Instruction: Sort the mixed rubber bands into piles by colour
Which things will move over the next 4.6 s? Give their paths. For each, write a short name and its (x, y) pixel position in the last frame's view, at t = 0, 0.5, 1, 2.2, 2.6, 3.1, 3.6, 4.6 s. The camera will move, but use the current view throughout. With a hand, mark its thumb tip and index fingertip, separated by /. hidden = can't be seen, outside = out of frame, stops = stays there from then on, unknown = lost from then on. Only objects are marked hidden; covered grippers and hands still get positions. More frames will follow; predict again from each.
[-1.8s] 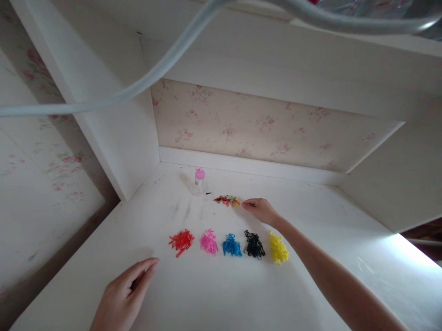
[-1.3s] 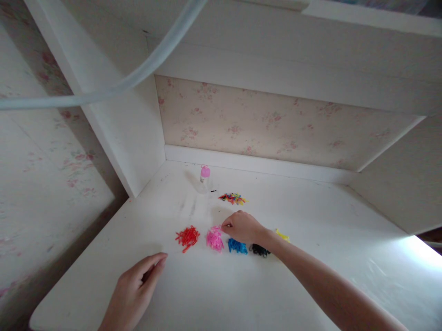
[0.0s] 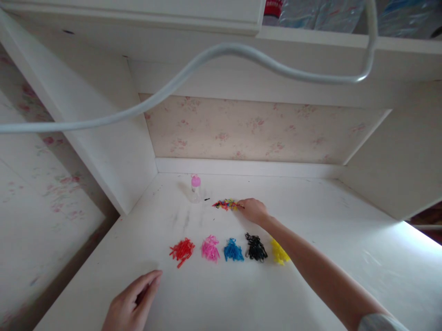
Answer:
pink rubber band: (238, 204) (238, 203) (203, 234) hidden hidden hidden hidden hidden
red rubber band: hidden hidden hidden (216, 205) (216, 205) (217, 205) (206, 210) hidden
left hand: (159, 282)/(162, 275) (158, 283)/(162, 275) (158, 282)/(162, 273) (208, 222)/(211, 223) (215, 207)/(213, 202) (215, 208)/(214, 203) (203, 211)/(204, 213) (173, 239)/(176, 244)
right hand: (239, 206)/(238, 207) (242, 204)/(243, 209) (209, 231)/(212, 240) (288, 276)/(282, 271) (289, 279)/(283, 276) (288, 277)/(281, 276) (287, 278)/(280, 278) (243, 216)/(239, 221)

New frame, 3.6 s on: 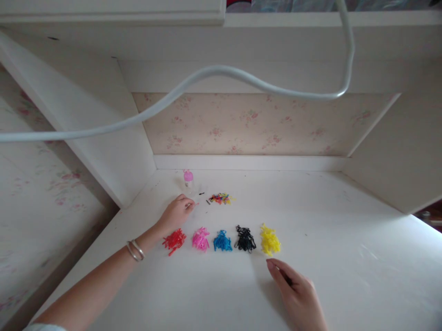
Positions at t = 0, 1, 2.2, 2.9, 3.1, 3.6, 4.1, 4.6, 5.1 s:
black rubber band: (202, 193) (202, 193) (202, 193) (202, 193) (202, 193) (203, 194) (235, 217) hidden hidden
left hand: (194, 204)/(196, 206) (164, 229)/(168, 235) (145, 261)/(148, 255) (197, 220)/(201, 221) (206, 204)/(205, 202) (204, 201)/(201, 196) (231, 216)/(230, 219) (237, 222)/(238, 226) (154, 257)/(157, 252)
right hand: (269, 267)/(265, 267) (230, 209)/(228, 213) (240, 224)/(239, 228) (281, 259)/(277, 256) (289, 267)/(285, 263) (291, 267)/(285, 263) (289, 265)/(284, 261) (290, 265)/(284, 262) (265, 229)/(261, 232)

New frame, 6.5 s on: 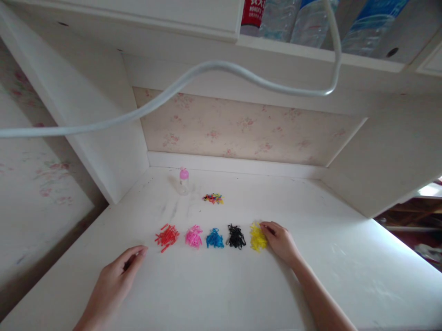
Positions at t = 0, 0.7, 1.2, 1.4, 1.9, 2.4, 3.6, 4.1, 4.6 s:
yellow rubber band: hidden hidden (215, 199) (216, 200) (254, 226) hidden hidden hidden hidden
left hand: (144, 254)/(144, 252) (213, 214)/(213, 218) (216, 204)/(213, 201) (216, 203)/(213, 201) (251, 225)/(250, 227) (244, 221)/(241, 231) (175, 266)/(181, 268) (175, 267)/(179, 275) (176, 267)/(180, 275)
right hand: (265, 227)/(259, 227) (267, 228)/(260, 228) (269, 225)/(263, 224) (269, 224)/(263, 225) (272, 222)/(267, 221) (271, 223)/(266, 222) (213, 202)/(214, 205) (210, 200)/(210, 203) (213, 202)/(215, 204)

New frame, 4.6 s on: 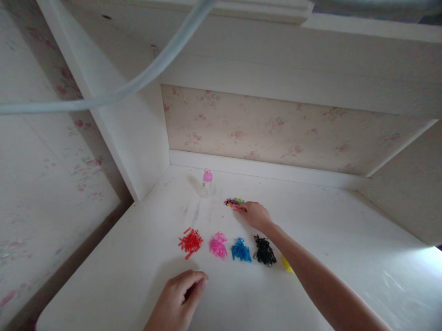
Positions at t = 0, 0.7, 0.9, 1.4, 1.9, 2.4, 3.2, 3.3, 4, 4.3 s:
red rubber band: hidden hidden (234, 205) (242, 207) (242, 206) (196, 231) hidden hidden hidden hidden
left hand: (206, 281)/(209, 289) (206, 281)/(209, 289) (206, 281)/(209, 288) (207, 282)/(209, 291) (206, 281)/(210, 289) (207, 281)/(210, 291) (217, 269)/(217, 282) (226, 256)/(227, 268) (242, 214)/(237, 209) (240, 215)/(236, 210)
right hand: (238, 208)/(238, 210) (238, 208)/(241, 213) (236, 207)/(238, 210) (243, 208)/(243, 213) (246, 207)/(242, 208) (204, 230)/(203, 236) (291, 249)/(285, 247) (313, 265)/(307, 261) (323, 289)/(312, 283) (325, 289)/(313, 284)

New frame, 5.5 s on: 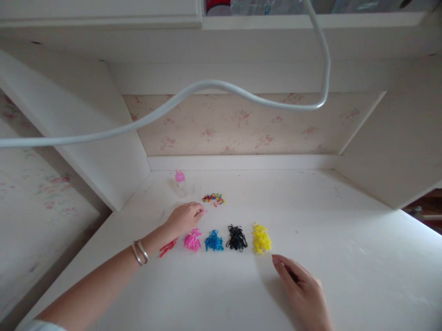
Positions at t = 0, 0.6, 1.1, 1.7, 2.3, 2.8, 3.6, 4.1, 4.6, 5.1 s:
pink rubber band: (204, 211) (189, 230) hidden hidden hidden hidden hidden hidden hidden hidden
red rubber band: hidden hidden hidden (211, 203) (168, 226) hidden hidden hidden hidden hidden
red rubber band: hidden hidden hidden hidden hidden hidden hidden (209, 197) (208, 196) (186, 204)
left hand: (203, 212)/(203, 214) (186, 228)/(187, 235) (161, 274)/(165, 280) (156, 272)/(162, 278) (159, 273)/(164, 280) (159, 272)/(165, 278) (191, 231)/(195, 235) (211, 201)/(208, 199) (211, 197)/(209, 195) (180, 206)/(183, 206)
right hand: (276, 262)/(271, 261) (275, 261)/(272, 257) (226, 218)/(225, 221) (213, 204)/(216, 207) (174, 226)/(177, 231) (174, 222)/(178, 227) (285, 263)/(284, 258) (282, 265)/(279, 259) stops

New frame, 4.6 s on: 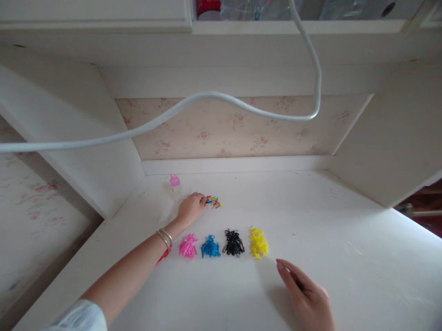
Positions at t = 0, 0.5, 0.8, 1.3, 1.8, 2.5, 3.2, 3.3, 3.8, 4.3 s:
red rubber band: (204, 200) (181, 209) (171, 222) (156, 240) hidden hidden hidden hidden hidden hidden
pink rubber band: hidden hidden hidden hidden hidden (209, 206) (194, 222) (185, 234) hidden hidden
left hand: (207, 201)/(205, 199) (175, 212)/(178, 212) (165, 223)/(170, 225) (151, 245)/(158, 244) (133, 266)/(137, 263) (131, 268)/(136, 264) (132, 269)/(137, 262) (132, 268)/(138, 262) (134, 269)/(139, 263) (167, 244)/(172, 244)
right hand: (280, 270)/(276, 264) (278, 269)/(276, 262) (277, 269)/(277, 263) (276, 267)/(275, 262) (270, 260)/(269, 255) (210, 209)/(213, 211) (197, 220)/(196, 225) (191, 230)/(190, 237) (204, 231)/(206, 241) (288, 264)/(286, 259)

